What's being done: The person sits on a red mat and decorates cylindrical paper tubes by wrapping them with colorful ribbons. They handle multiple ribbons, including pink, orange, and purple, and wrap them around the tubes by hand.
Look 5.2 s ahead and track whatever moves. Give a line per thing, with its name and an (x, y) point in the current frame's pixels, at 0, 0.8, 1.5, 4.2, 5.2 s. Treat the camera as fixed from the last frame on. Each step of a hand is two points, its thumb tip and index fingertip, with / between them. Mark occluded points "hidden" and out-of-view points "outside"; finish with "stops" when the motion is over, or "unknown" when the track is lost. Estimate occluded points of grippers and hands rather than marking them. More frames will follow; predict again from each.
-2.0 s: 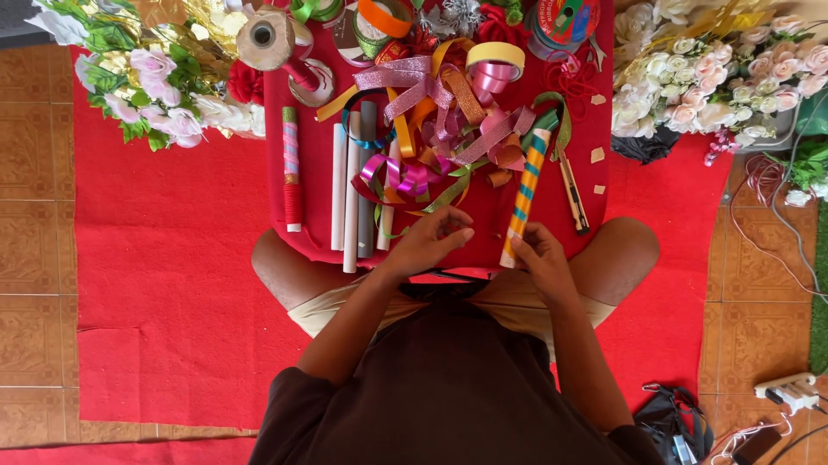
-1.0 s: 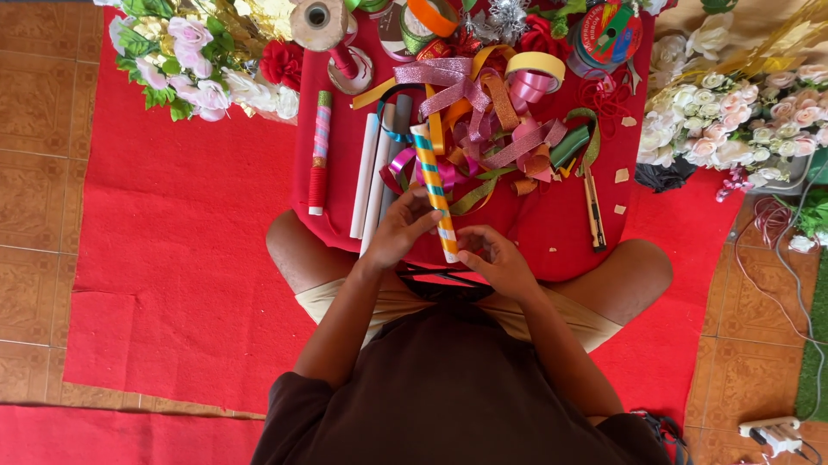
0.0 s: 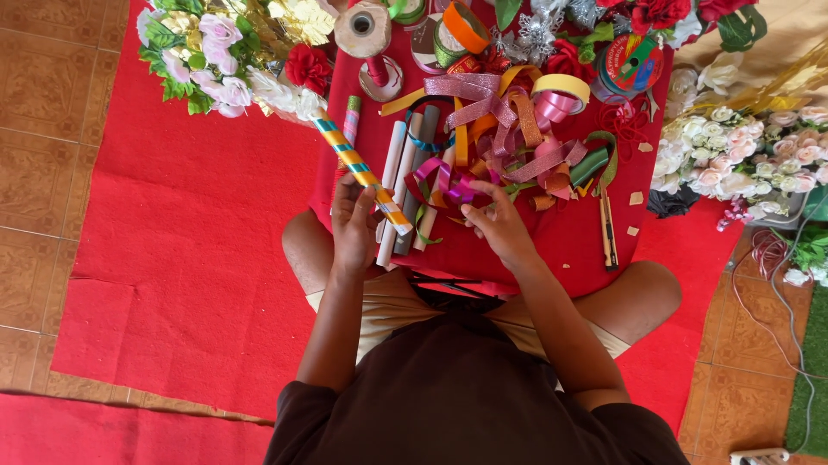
yellow and teal striped paper tube: (362, 174) (371, 170) (374, 164) (384, 161) (500, 195)
left hand: (369, 191)/(364, 178) (379, 189)/(375, 173) (400, 184)/(379, 169) (401, 185)/(380, 167) (507, 231)/(495, 208)
right hand: (466, 210)/(473, 190) (468, 215)/(485, 184) (486, 198)/(495, 182) unknown

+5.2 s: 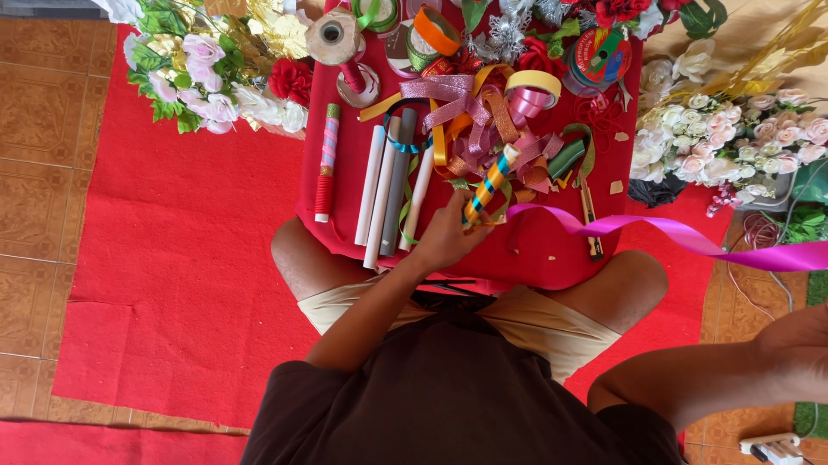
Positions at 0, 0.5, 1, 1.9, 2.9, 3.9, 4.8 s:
yellow and teal striped paper tube: (484, 194) (458, 183) (427, 165) (401, 164) (386, 176) (380, 167) (422, 182)
shiny magenta curled ribbon: hidden hidden (799, 306) (500, 246) (480, 256) (479, 246) (482, 245)
left hand: (493, 228)/(480, 206) (464, 215)/(456, 189) (457, 201)/(434, 179) (414, 188)/(416, 164) (396, 182)/(395, 168) (398, 183)/(390, 162) (433, 204)/(439, 165)

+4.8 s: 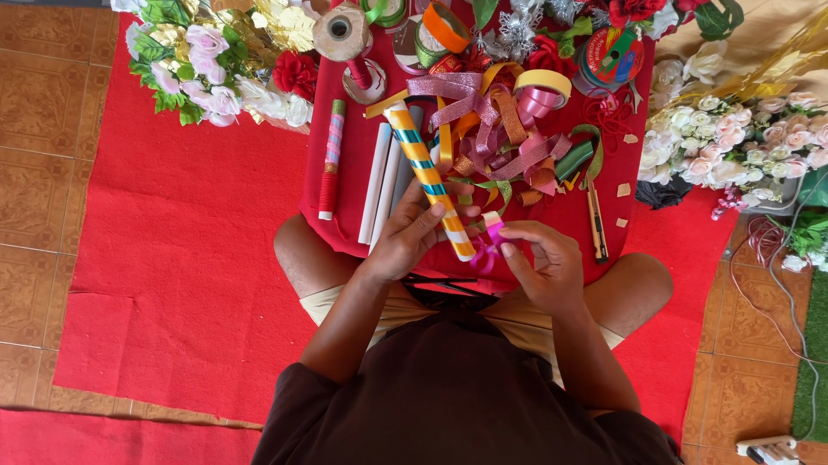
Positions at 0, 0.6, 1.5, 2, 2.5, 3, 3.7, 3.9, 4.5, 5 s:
yellow and teal striped paper tube: (430, 181) (436, 178) (435, 178) (438, 180) (441, 179) (452, 181) stops
shiny magenta curled ribbon: (489, 245) (477, 235) (450, 252) (484, 249) (460, 261) (449, 257) (451, 255) stops
left hand: (441, 204)/(447, 163) (446, 206)/(452, 168) (445, 202)/(448, 165) (438, 201)/(442, 169) (442, 202)/(448, 170) (449, 211)/(454, 177) (455, 213)/(451, 173) stops
right hand: (503, 247)/(501, 234) (479, 247)/(480, 228) (467, 258)/(467, 244) (497, 255)/(500, 242) (464, 284)/(463, 264) (464, 262)/(462, 247) (464, 255)/(461, 237) (464, 256)/(459, 236) (467, 251)/(464, 227) (471, 250)/(467, 224)

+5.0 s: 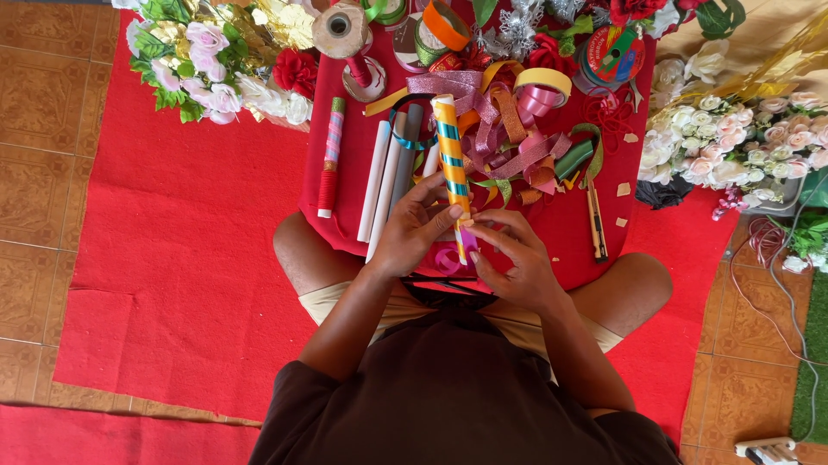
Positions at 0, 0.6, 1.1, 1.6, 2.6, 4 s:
yellow and teal striped paper tube: (455, 177) (452, 176) (455, 174) (456, 174) (455, 177) (439, 171)
left hand: (459, 210)/(454, 171) (458, 207)/(451, 166) (467, 230)/(450, 164) (468, 229)/(450, 165) (469, 232)/(450, 167) (459, 230)/(438, 159)

